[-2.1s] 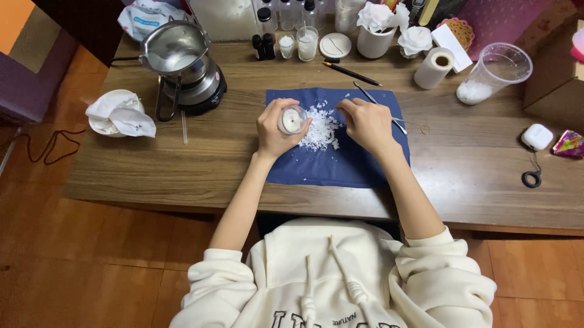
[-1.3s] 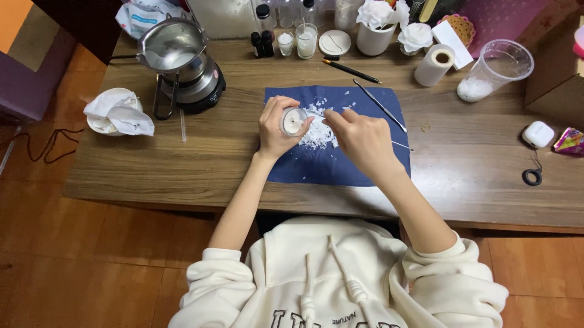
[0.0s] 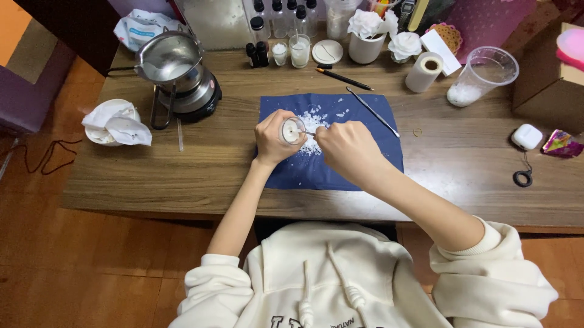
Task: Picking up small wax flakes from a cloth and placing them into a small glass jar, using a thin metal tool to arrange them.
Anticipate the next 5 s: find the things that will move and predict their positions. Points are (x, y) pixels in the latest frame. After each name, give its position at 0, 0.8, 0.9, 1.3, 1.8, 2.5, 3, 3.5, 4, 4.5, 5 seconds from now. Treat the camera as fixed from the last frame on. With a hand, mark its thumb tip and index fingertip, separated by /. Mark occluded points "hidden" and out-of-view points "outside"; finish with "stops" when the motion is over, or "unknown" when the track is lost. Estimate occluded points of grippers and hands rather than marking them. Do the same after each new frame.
glass jar with white candle: (292, 130) (289, 135) (290, 136) (290, 135) (295, 137) (296, 137) (299, 137) (258, 111) (291, 118) (296, 124) (279, 110)
thin metal tool: (312, 134) (301, 140) (302, 141) (300, 139) (307, 139) (309, 140) (328, 146) (351, 129) (334, 133) (339, 128) (341, 127)
left hand: (302, 129)/(296, 124) (301, 132)/(292, 128) (302, 131)/(293, 128) (302, 133)/(291, 128) (306, 136)/(297, 129) (306, 135)/(297, 128) (311, 131)/(300, 127) (271, 106)/(260, 102) (306, 116)/(292, 105) (308, 125)/(305, 108) (297, 114)/(282, 91)
right hand: (335, 141)/(333, 143) (321, 149)/(322, 158) (323, 148)/(323, 155) (321, 150)/(318, 150) (328, 146)/(325, 147) (322, 141)/(326, 146) (317, 142)/(318, 152) (333, 125)/(342, 136) (312, 127)/(307, 123) (310, 126)/(309, 127) (325, 114)/(322, 114)

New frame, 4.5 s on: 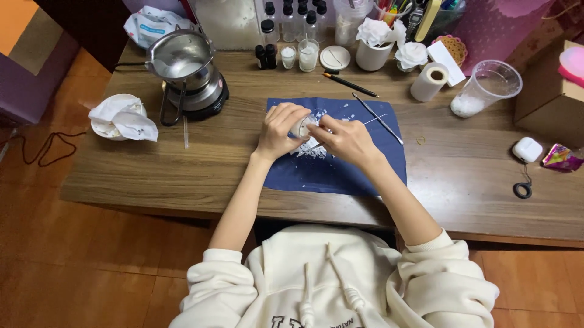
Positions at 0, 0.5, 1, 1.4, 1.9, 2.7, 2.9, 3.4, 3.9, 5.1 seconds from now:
glass jar with white candle: (302, 127) (286, 112) (288, 121) (291, 118) (290, 129) (288, 131) (285, 127) (283, 130) (290, 115) (297, 124)
thin metal tool: (345, 133) (346, 132) (344, 129) (342, 122) (333, 138) (326, 138) (336, 134) (315, 143) (334, 130) (314, 117)
left hand: (314, 128)/(311, 112) (304, 118)/(290, 94) (274, 96)/(299, 105) (284, 101)/(293, 105) (290, 106)/(301, 116) (289, 110)/(292, 119) (284, 108)/(290, 116) (282, 111)/(290, 120) (280, 102)/(289, 101) (280, 109)/(291, 113)
right hand: (316, 129)/(314, 130) (331, 119)/(328, 118) (328, 123)/(332, 125) (328, 121)/(328, 119) (313, 129)/(301, 126) (302, 132)/(299, 131) (303, 126)/(293, 122) (298, 133)/(296, 130) (315, 116)/(318, 120) (298, 127)/(295, 115)

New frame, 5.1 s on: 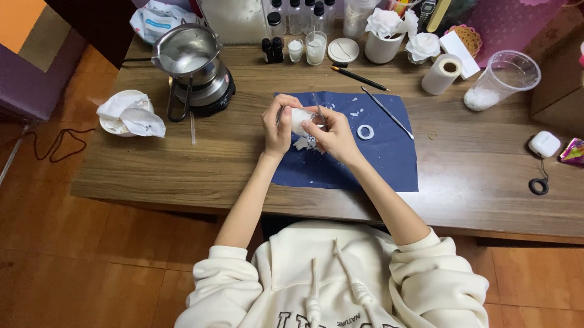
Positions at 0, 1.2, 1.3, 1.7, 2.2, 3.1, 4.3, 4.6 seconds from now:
glass jar with white candle: (304, 120) (306, 115) (306, 115) (306, 116) (306, 118) (280, 90) (280, 100) (280, 100)
thin metal tool: (320, 113) (325, 108) (325, 108) (326, 108) (328, 107) (359, 132) (347, 114) (352, 114)
tiny white candle jar: hidden hidden hidden hidden hidden (324, 133) (332, 106) (317, 107)
left hand: (286, 105)/(298, 109) (294, 106)/(301, 105) (295, 108)/(301, 105) (295, 110)/(302, 105) (295, 114)/(299, 105) (282, 90)/(275, 83) (333, 119)/(341, 92) (330, 111)/(319, 102)
right hand: (304, 123)/(301, 111) (314, 120)/(313, 103) (314, 120)/(312, 103) (314, 122)/(313, 105) (314, 121)/(312, 105) (315, 137)/(319, 124) (341, 109)/(341, 101) (340, 105)/(344, 104)

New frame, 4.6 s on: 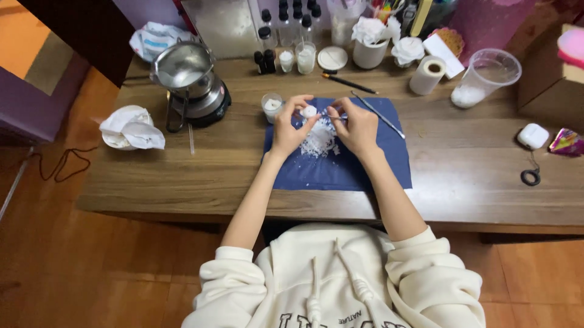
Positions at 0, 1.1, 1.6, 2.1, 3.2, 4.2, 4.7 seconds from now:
thin metal tool: (341, 118) (332, 124) (343, 126) (355, 118) (351, 126) (346, 129) (346, 130)
tiny white candle jar: (308, 112) (300, 126) (300, 123) (292, 121) (301, 129) (300, 127) (304, 121)
left hand: (320, 115)/(309, 107) (314, 122)/(312, 115) (312, 119)/(312, 120) (307, 112)/(307, 118) (311, 121)/(314, 124) (308, 132)/(303, 117) (311, 119)/(315, 121)
right hand: (329, 109)/(333, 108) (323, 120)/(325, 118) (318, 122)/(322, 124) (337, 112)/(344, 119) (325, 122)/(331, 125) (323, 122)/(324, 127) (325, 121)/(324, 126)

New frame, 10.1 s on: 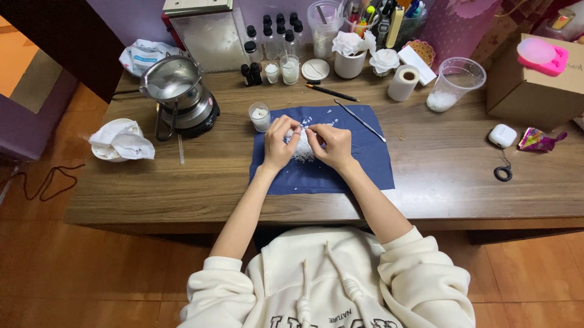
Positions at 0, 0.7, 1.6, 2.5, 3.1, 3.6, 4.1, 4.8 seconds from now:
thin metal tool: (327, 136) (327, 136) (328, 138) (314, 139) (312, 138) (313, 137) (322, 137) (323, 136)
left hand: (299, 128)/(300, 131) (300, 129)/(301, 120) (299, 128)/(299, 120) (297, 129)/(297, 123) (299, 127)/(297, 123) (299, 122)/(296, 120) (289, 120)/(301, 116) (303, 129)/(296, 106)

